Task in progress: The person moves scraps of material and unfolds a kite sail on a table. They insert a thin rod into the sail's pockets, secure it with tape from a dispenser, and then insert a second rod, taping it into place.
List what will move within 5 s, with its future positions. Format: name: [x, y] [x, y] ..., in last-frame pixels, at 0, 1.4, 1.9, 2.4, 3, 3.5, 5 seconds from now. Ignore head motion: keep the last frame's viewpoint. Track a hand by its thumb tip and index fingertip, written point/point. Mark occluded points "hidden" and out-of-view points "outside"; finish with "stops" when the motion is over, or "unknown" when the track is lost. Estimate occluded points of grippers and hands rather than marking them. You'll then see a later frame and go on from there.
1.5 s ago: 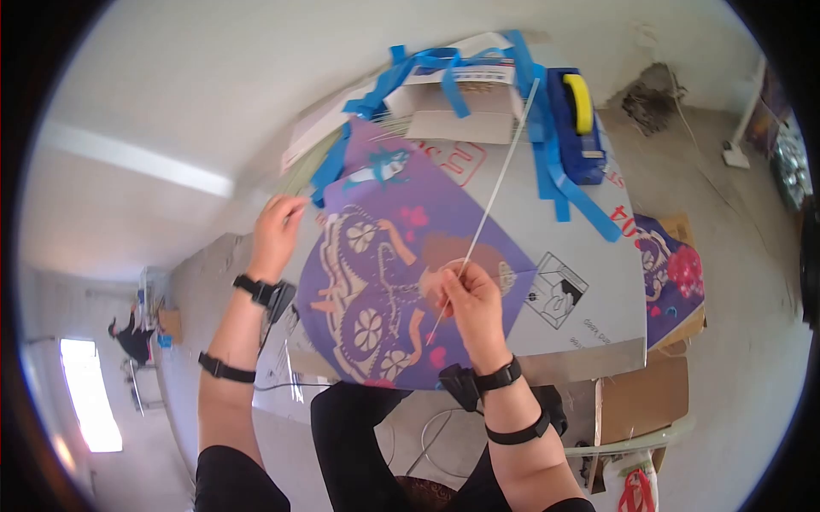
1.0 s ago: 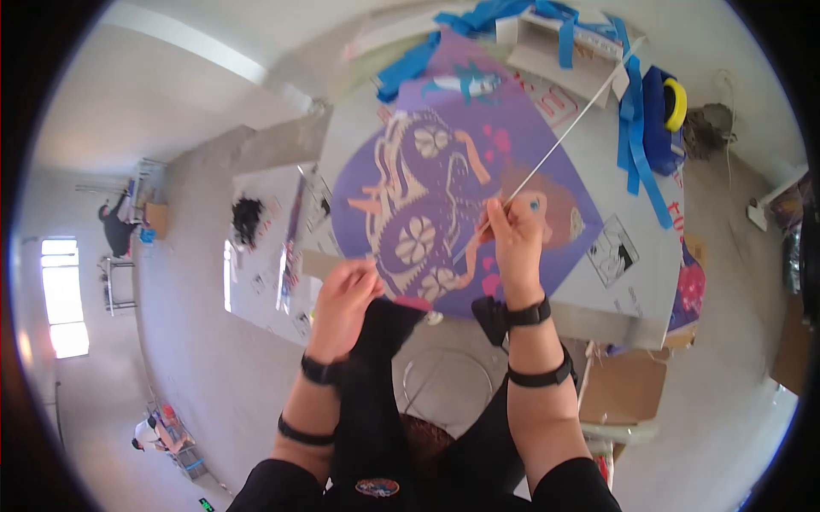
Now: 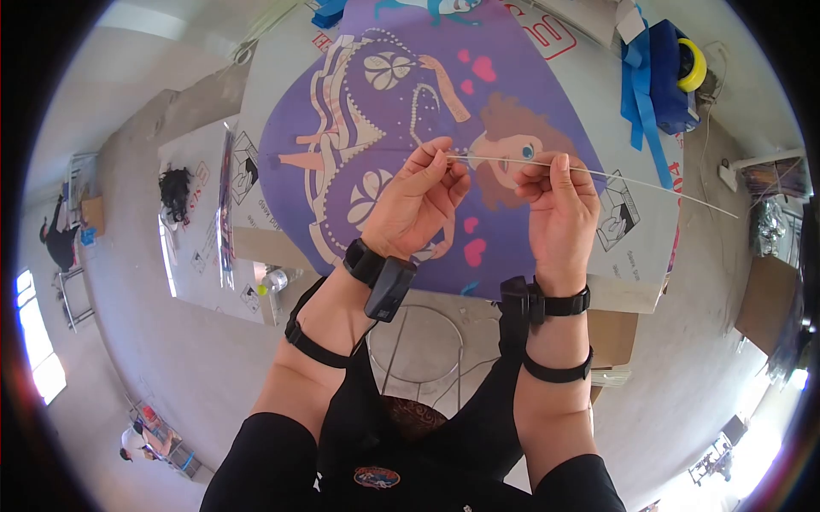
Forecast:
thin white rod: [597, 173] [598, 164] [609, 162] [556, 164] [482, 155] [464, 156] [475, 157]
left hand: [436, 154]/[445, 141] [444, 169]/[449, 157] [446, 171]/[460, 155] [423, 153]/[437, 143] [472, 163]/[485, 148] [476, 161]/[488, 146] [454, 157]/[457, 152]
right hand: [567, 159]/[542, 158] [547, 155]/[527, 157] [519, 155]/[502, 156] [667, 192]/[665, 184] [614, 177]/[615, 174] [611, 191]/[609, 183] [616, 198]/[613, 189]

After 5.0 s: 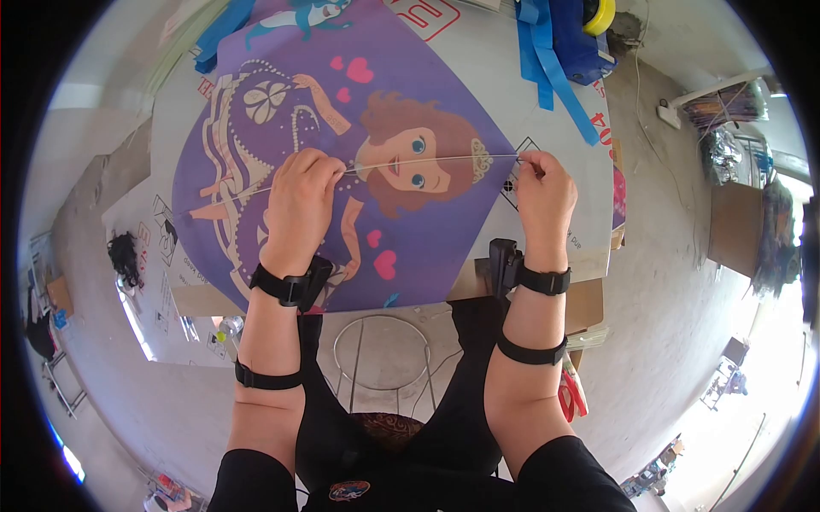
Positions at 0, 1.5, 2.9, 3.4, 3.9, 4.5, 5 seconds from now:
thin white rod: [356, 169] [342, 169] [353, 148] stops
left hand: [335, 174]/[335, 169] [291, 205]/[306, 177] [335, 220]/[327, 177] [345, 213]/[331, 176] [352, 218]/[342, 171] [353, 215]/[342, 170] [361, 217]/[340, 172]
right hand: [530, 168]/[524, 160] [514, 162]/[502, 148] [375, 208]/[370, 166] [399, 203]/[393, 169] [388, 208]/[382, 168] [506, 185]/[514, 158] [379, 210]/[373, 168]

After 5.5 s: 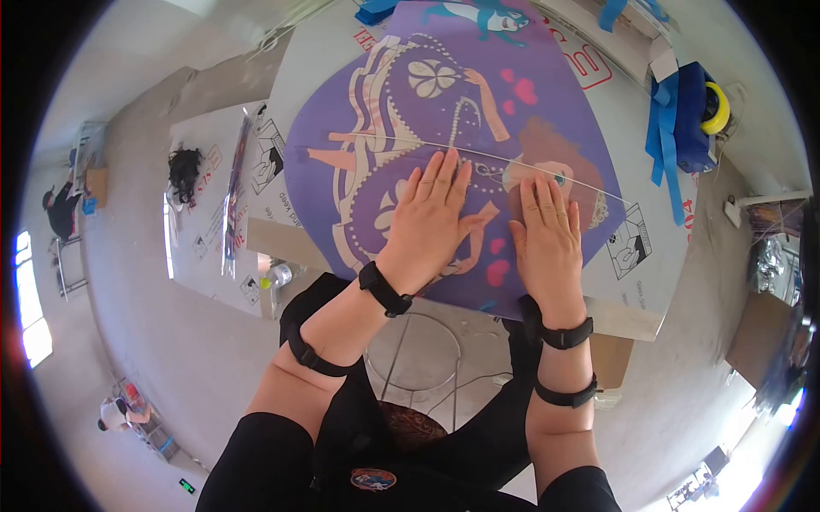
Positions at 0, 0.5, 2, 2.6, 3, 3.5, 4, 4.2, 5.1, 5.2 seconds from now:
thin white rod: [480, 152] [480, 152] [490, 176] [494, 176] [483, 172] [485, 172] [481, 171] [483, 171] [515, 180] [518, 180]
left hand: [476, 217]/[466, 165] [388, 183]/[361, 141] [438, 175]/[440, 163] [435, 176]/[439, 163] [433, 177]/[435, 163] [433, 178]/[435, 164] [426, 175]/[428, 160] [405, 164]/[404, 150] [313, 11]/[310, 12] [314, 11]/[311, 11]
right hand: [520, 223]/[531, 184] [574, 231]/[591, 198] [562, 213]/[566, 193] [566, 214]/[568, 194] [564, 207]/[565, 188] [572, 207]/[571, 189] [565, 209]/[563, 193] [572, 207]/[570, 189] [615, 201]/[614, 186] [615, 201]/[615, 185]

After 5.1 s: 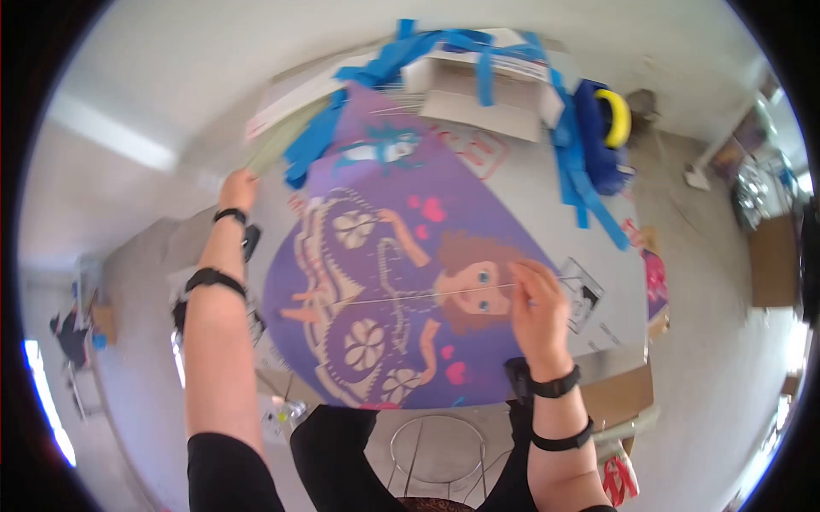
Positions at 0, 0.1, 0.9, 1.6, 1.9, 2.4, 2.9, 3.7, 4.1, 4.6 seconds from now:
thin white rod: [442, 293] [447, 292] [443, 301] [432, 315] stops
thin white rod: hidden [295, 137] [255, 170] [631, 353] [628, 339] [626, 333] [619, 327] [624, 327] [632, 349] [635, 345]
strip of clear tape: hidden hidden hidden hidden hidden hidden [624, 169] [646, 220] [637, 370] [637, 358]
left hand: [252, 180]/[250, 180] [253, 180]/[251, 180] [197, 251]/[197, 252] [554, 478]/[555, 470] [577, 454]/[578, 448] [589, 445]/[589, 439] [590, 448]/[590, 442] [595, 446]/[595, 440] [601, 440]/[601, 432] [603, 437]/[603, 431]
right hand: [525, 280]/[519, 268] [525, 280]/[519, 267] [511, 285]/[505, 271] [704, 379]/[708, 366] [682, 424]/[686, 413] [668, 382]/[667, 372] [635, 173]/[633, 169] [647, 241]/[644, 245] [609, 456]/[601, 460] [600, 450]/[592, 453]

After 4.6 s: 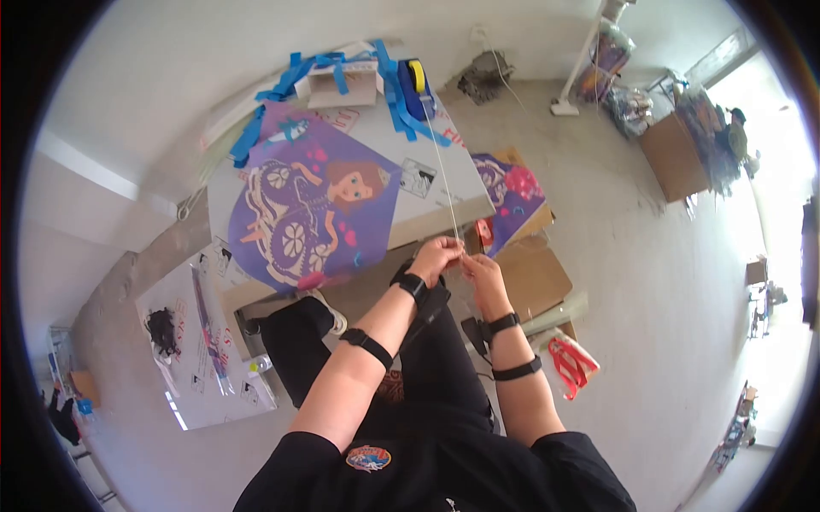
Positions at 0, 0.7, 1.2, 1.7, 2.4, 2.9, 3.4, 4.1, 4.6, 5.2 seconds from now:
thin white rod: [442, 173] [250, 172] [213, 184] [215, 153] hidden hidden hidden hidden hidden hidden
strip of clear tape: [447, 179] [438, 183] [448, 181] [450, 185] [449, 174] [450, 184] [452, 190] [233, 252] [303, 214] [315, 195]
left hand: [461, 246]/[462, 244] [267, 248]/[268, 245] [190, 232]/[191, 231] [197, 187]/[197, 188] [396, 125]/[403, 130] [423, 103]/[425, 107] [418, 112]/[417, 112] [119, 284]/[114, 271] [205, 246]/[204, 245] [238, 229]/[234, 228]
right hand: [466, 257]/[462, 262] [476, 255]/[474, 259] [476, 259]/[477, 262] [473, 260]/[472, 265] [484, 252]/[481, 255] [476, 273]/[477, 274] [484, 279]/[486, 280] [393, 237]/[389, 231] [423, 190]/[425, 186] [409, 162]/[406, 157]

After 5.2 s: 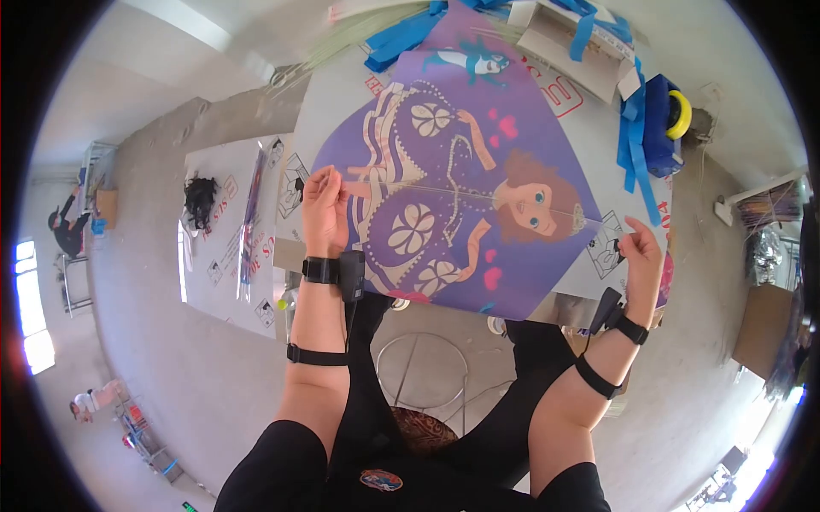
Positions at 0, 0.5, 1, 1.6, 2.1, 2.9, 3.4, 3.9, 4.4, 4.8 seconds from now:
left hand: [334, 175]/[328, 168] [338, 169]/[338, 168] [347, 168]/[344, 168] [352, 172]/[348, 172] stops

